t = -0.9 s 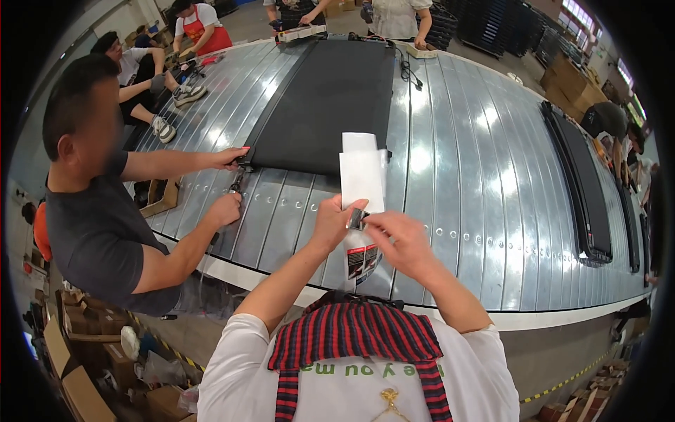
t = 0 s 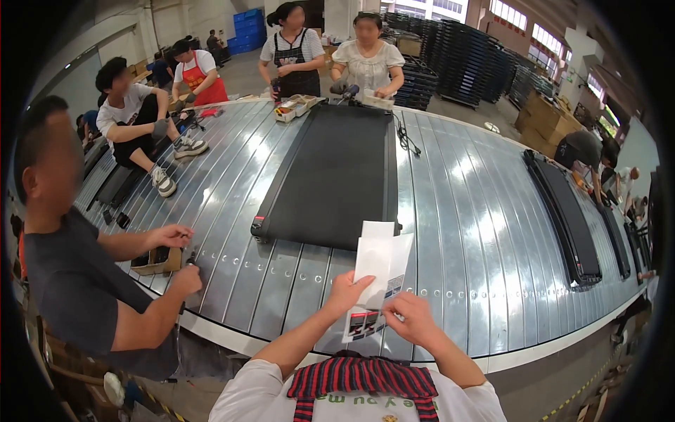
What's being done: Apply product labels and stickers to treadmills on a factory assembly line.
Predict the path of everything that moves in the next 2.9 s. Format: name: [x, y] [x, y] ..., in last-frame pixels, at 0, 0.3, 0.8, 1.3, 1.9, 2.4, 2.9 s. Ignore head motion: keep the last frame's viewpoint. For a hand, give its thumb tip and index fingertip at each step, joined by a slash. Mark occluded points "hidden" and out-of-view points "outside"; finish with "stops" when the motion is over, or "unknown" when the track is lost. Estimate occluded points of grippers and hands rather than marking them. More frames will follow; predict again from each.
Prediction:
red and black warning sticker: [431, 283] [440, 279] [423, 254] [411, 237] [392, 233] stops
left hand: [374, 280]/[373, 278] [360, 284]/[363, 279] [356, 282]/[357, 277] [358, 262]/[364, 259] [374, 250]/[377, 248] stops
right hand: [390, 313]/[389, 309] [438, 297]/[444, 292] [390, 296]/[393, 284] [420, 234]/[419, 237] [395, 229]/[396, 232] stops

